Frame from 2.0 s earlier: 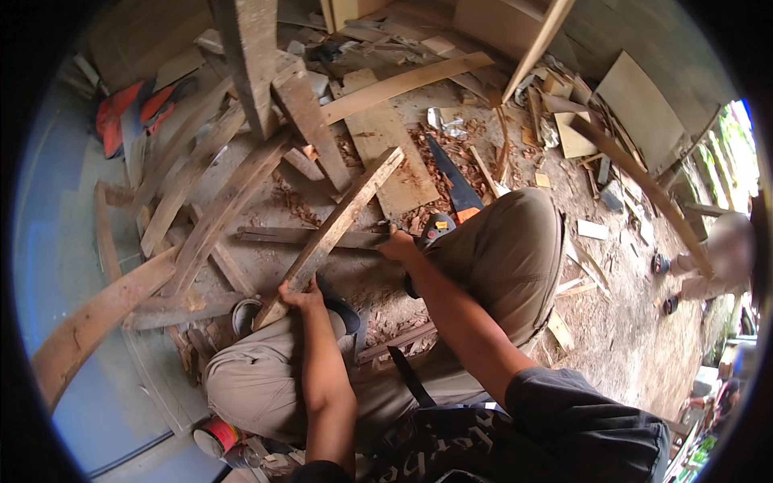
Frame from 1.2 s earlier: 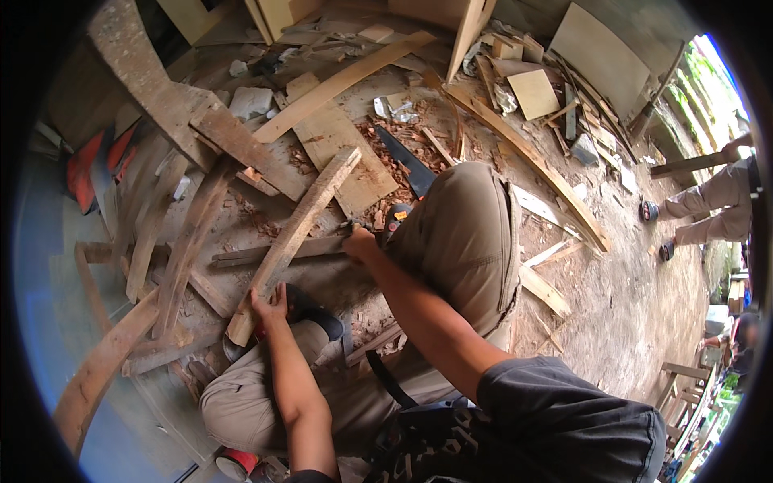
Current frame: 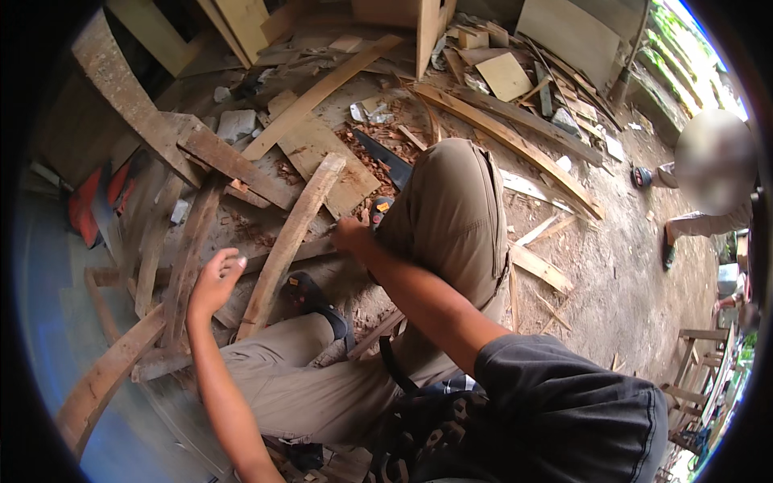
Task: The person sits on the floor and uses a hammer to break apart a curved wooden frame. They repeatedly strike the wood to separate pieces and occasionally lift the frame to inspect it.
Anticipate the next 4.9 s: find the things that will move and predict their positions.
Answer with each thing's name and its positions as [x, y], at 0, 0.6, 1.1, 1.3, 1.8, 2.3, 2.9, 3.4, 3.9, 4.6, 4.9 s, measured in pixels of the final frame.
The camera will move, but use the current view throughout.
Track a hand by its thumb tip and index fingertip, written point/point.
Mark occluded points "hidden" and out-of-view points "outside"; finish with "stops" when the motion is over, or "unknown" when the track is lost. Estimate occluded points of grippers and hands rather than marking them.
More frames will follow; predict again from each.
dark weathered wooden plank: [531, 123] [531, 123] [531, 123] [531, 123] [531, 123] [531, 123] [531, 123] [531, 123] [509, 70] outside [325, 176]
long light-brown wooden plank: [517, 142] [517, 142] [517, 142] [511, 134] [497, 130] [451, 106] [448, 124] [476, 152] stops
left hand: [244, 264]/[237, 255] [312, 166]/[302, 150] [316, 194]/[306, 179] [323, 189]/[312, 176] [321, 190]/[310, 175] [320, 161]/[299, 125] [305, 212]/[301, 195] [319, 205]/[315, 187] [321, 203]/[317, 190] [355, 156]/[331, 109] [392, 186]/[371, 109]
right hand: [334, 238]/[343, 234] [447, 33]/[456, 37] [495, 164]/[509, 154] [506, 147]/[515, 131] [505, 148]/[511, 138] [487, 144]/[488, 108] [450, 141]/[447, 110] [462, 129]/[474, 109] [501, 104]/[501, 94] unknown

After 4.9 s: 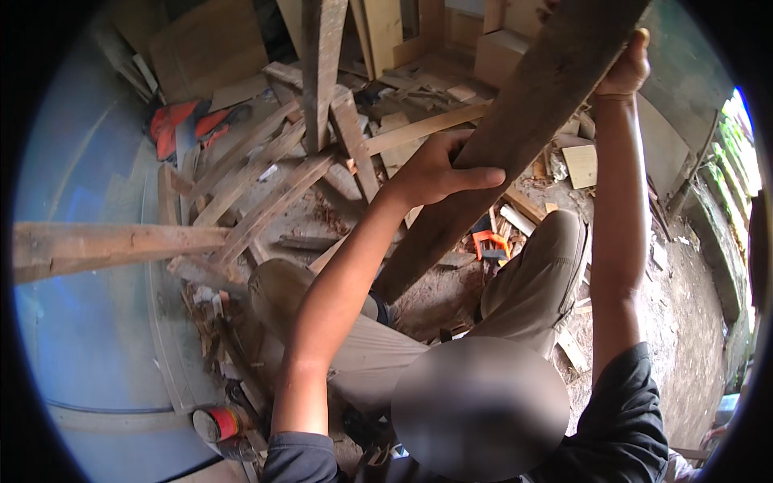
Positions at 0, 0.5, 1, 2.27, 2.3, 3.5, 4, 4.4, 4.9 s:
dark weathered wooden plank: [513, 133] [292, 184] [244, 216] [419, 159] [418, 159] [348, 188] [309, 208] [295, 201] [255, 228]
claw hammer with wooden handle: [410, 249] [410, 249] [403, 242] [580, 368] [580, 368] hidden hidden hidden hidden
left hand: [504, 180]/[495, 139] [295, 226]/[299, 193] [262, 259]/[266, 216] [407, 193]/[405, 209] [409, 196]/[404, 213] [386, 257]/[369, 243] [308, 220]/[297, 202] [276, 214]/[295, 191] [235, 241]/[265, 210]
right hand: [650, 47]/[597, 3] [401, 201]/[421, 213] [400, 237]/[402, 238] [574, 310]/[583, 317] [575, 291]/[585, 295] [332, 105]/[341, 89] [445, 145]/[445, 142] [480, 255]/[483, 244] [453, 178]/[454, 174]

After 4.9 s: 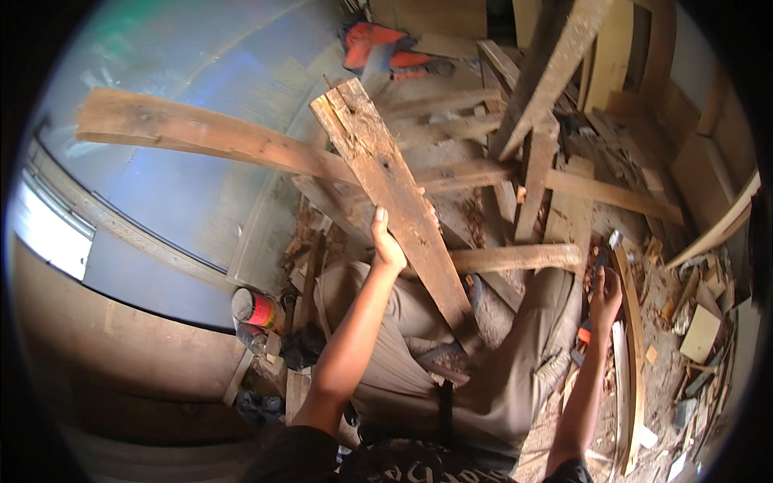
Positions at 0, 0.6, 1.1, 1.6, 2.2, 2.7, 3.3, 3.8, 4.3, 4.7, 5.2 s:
dark weathered wooden plank: [399, 205] [264, 87] hidden hidden hidden hidden hidden hidden hidden hidden hidden
left hand: [372, 206]/[419, 189] [229, 159]/[306, 76] [60, 182]/[66, 166] unknown
right hand: [600, 273]/[603, 268] [414, 214]/[435, 129] unknown

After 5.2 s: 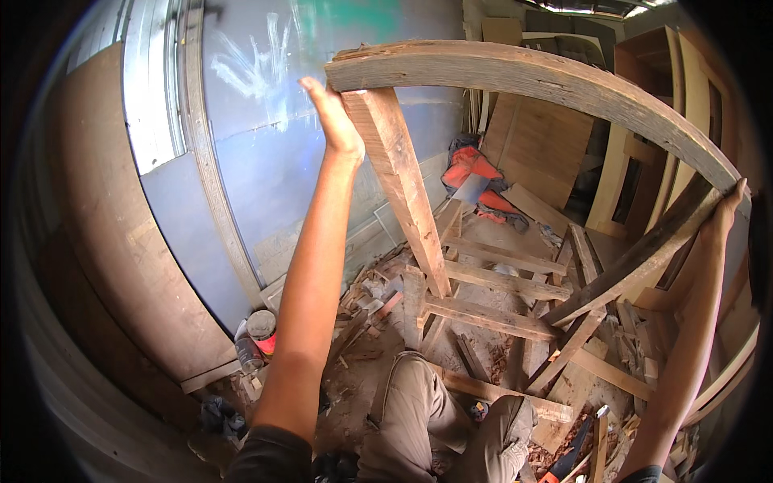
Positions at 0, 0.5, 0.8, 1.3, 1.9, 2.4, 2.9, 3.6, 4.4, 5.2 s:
dark weathered wooden plank: [556, 82] [552, 77] [561, 82] [541, 83] [626, 101] [626, 103] [613, 91] [605, 90] [592, 95] [539, 76]
left hand: [300, 80]/[342, 67] [357, 65]/[365, 74] [354, 66]/[368, 68] [312, 73]/[336, 73] [292, 71]/[317, 65] [292, 72]/[323, 68] [304, 55]/[343, 71] [297, 63]/[340, 76] [299, 64]/[329, 62] [295, 57]/[305, 72]
right hand: [741, 179]/[719, 170] [740, 180]/[720, 172] [740, 182]/[718, 165] [722, 168]/[698, 163] [749, 234]/[725, 202] [742, 207]/[731, 192] [740, 195]/[732, 188] [744, 203]/[724, 191] [736, 174]/[713, 171] [740, 177]/[719, 164]

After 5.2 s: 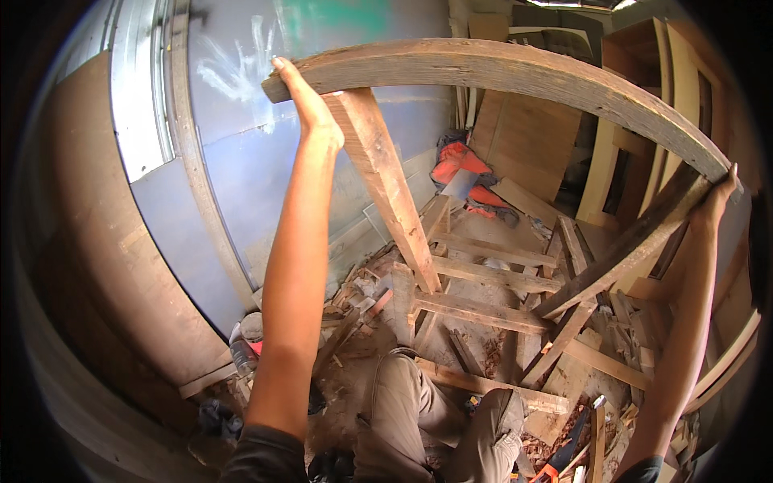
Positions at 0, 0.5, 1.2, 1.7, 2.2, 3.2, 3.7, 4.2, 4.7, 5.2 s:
dark weathered wooden plank: [519, 70] [540, 76] [555, 79] [563, 80] [562, 81] [583, 89] [561, 383] [584, 406] [614, 397] [618, 388]
left hand: [277, 62]/[290, 75] [316, 87]/[332, 76] unknown
right hand: [732, 166]/[711, 154] [735, 164]/[710, 155] [732, 162]/[706, 146] [728, 172]/[700, 157] [722, 168]/[695, 148] [728, 178]/[713, 157] [624, 423]/[621, 405] outside outside outside

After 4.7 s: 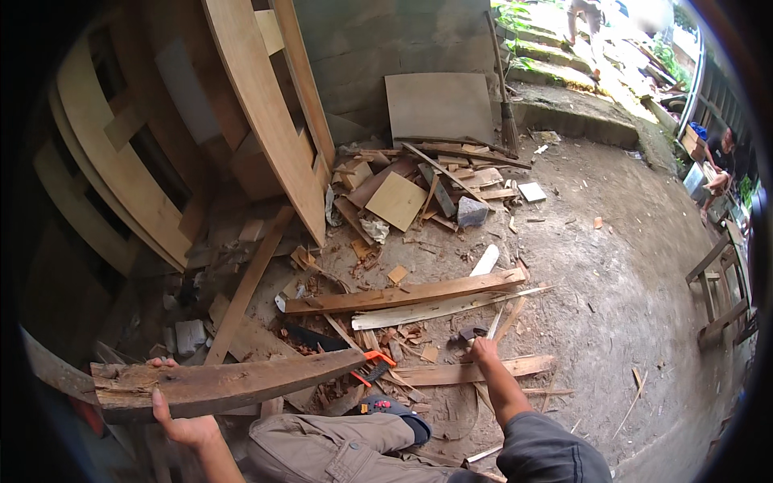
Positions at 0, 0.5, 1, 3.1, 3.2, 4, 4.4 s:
dark weathered wooden plank: [230, 384] [223, 370] [200, 404] [245, 438] [245, 436] [295, 399] [294, 415]
claw hammer with wooden handle: [477, 343] [456, 335] [400, 287] [379, 397] [378, 397] [354, 401] [305, 333]
left hand: [154, 393]/[152, 360] [158, 365]/[154, 341] [150, 417]/[133, 373] [173, 478]/[181, 477] [181, 479]/[191, 478] [281, 471]/[269, 468] [307, 383]/[288, 375]
right hand: [470, 346]/[478, 343] [444, 333]/[458, 329] [405, 258]/[403, 255] [380, 396]/[384, 394] [380, 397]/[384, 395] [363, 395]/[366, 387] [326, 337]/[334, 324]

